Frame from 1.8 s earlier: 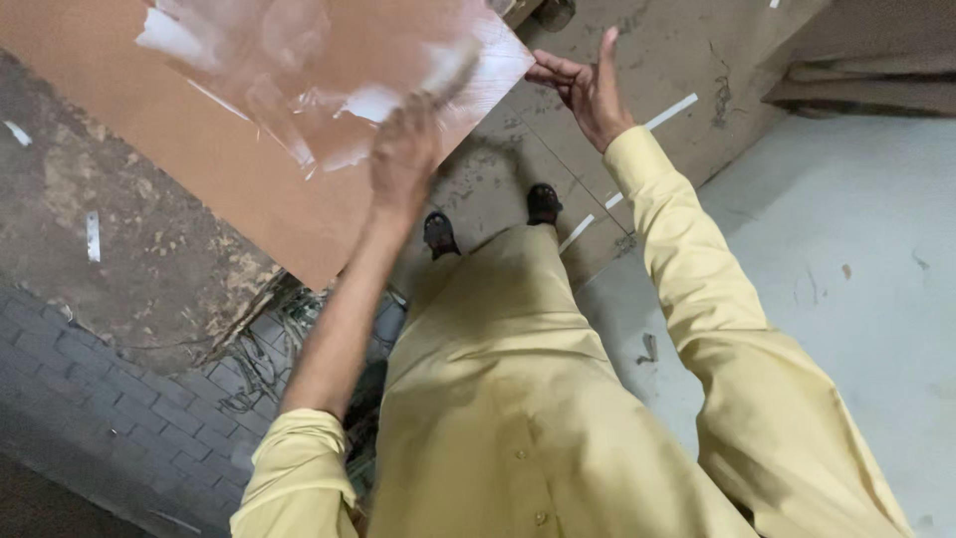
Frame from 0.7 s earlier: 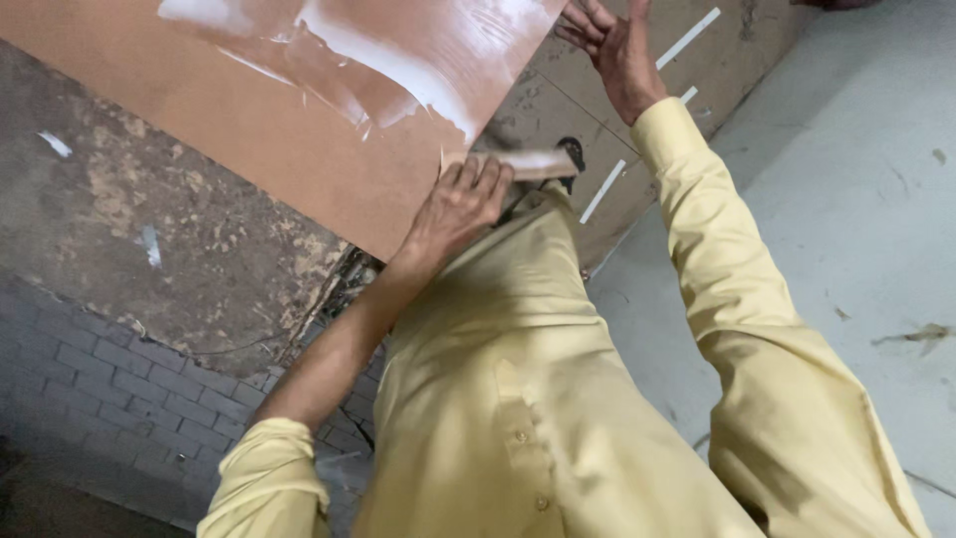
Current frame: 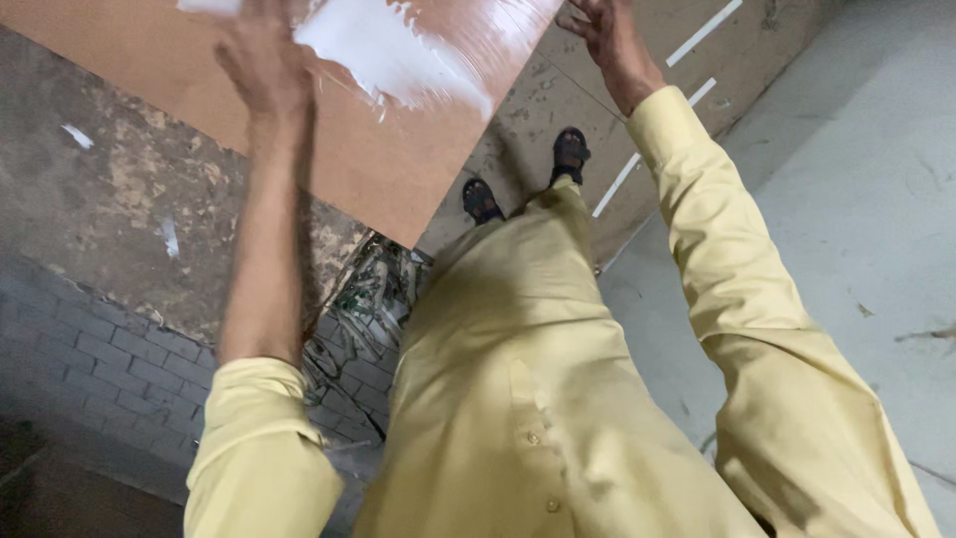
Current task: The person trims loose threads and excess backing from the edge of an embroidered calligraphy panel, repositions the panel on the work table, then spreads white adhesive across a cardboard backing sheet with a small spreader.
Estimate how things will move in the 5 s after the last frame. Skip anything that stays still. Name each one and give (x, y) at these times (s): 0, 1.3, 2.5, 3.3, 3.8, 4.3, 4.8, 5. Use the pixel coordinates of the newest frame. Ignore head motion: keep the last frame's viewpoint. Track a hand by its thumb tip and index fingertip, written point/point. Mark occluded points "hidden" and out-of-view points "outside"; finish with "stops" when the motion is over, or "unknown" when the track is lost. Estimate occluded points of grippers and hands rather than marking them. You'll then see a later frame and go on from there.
brown cardboard backing sheet: (336, 67) (356, 103) (386, 123) (361, 96) (376, 109) (356, 86) (309, 2) outside
small flat adhesive spreader: hidden (294, 76) (481, 258) (433, 130) (453, 189) (157, 111) (173, 72) (339, 188)
left hand: (283, 14)/outside (293, 91)/(299, 77) (452, 278)/(457, 264) (419, 168)/(432, 141) (432, 198)/(439, 183) (150, 102)/(145, 78) (195, 109)/(175, 90) (354, 206)/(346, 197)
right hand: outside (553, 32)/(545, 40) (573, 80)/(523, 92) (560, 134)/(482, 150) (574, 124)/(485, 140) (452, 247)/(487, 159) (546, 197)/(571, 105) (652, 102)/(642, 17)

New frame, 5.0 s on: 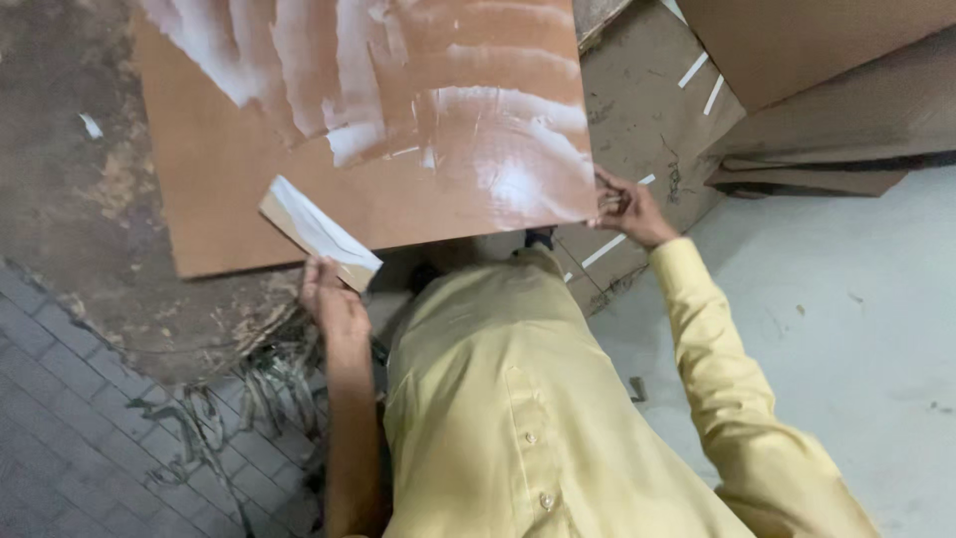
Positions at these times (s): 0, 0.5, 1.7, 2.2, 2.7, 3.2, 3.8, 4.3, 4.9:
brown cardboard backing sheet: (358, 90) (369, 80) (383, 116) (368, 136) (351, 135) (345, 149) (354, 126) (371, 88) (361, 117)
small flat adhesive spreader: (320, 233) (492, 64) (533, 119) (523, 150) (464, 156) (414, 147) hidden hidden (427, 212)
left hand: (329, 251)/(323, 243) (473, 98)/(467, 70) (512, 143)/(520, 119) (495, 163)/(499, 138) (418, 164)/(434, 146) (387, 173)/(392, 150) unknown
right hand: (591, 226)/(589, 166) (602, 53)/(593, 30) (604, 65)/(598, 55) (606, 86)/(610, 65) (602, 117)/(606, 78) (566, 153)/(571, 98) (576, 147)/(584, 80) (613, 134)/(594, 93) (537, 206)/(518, 152)

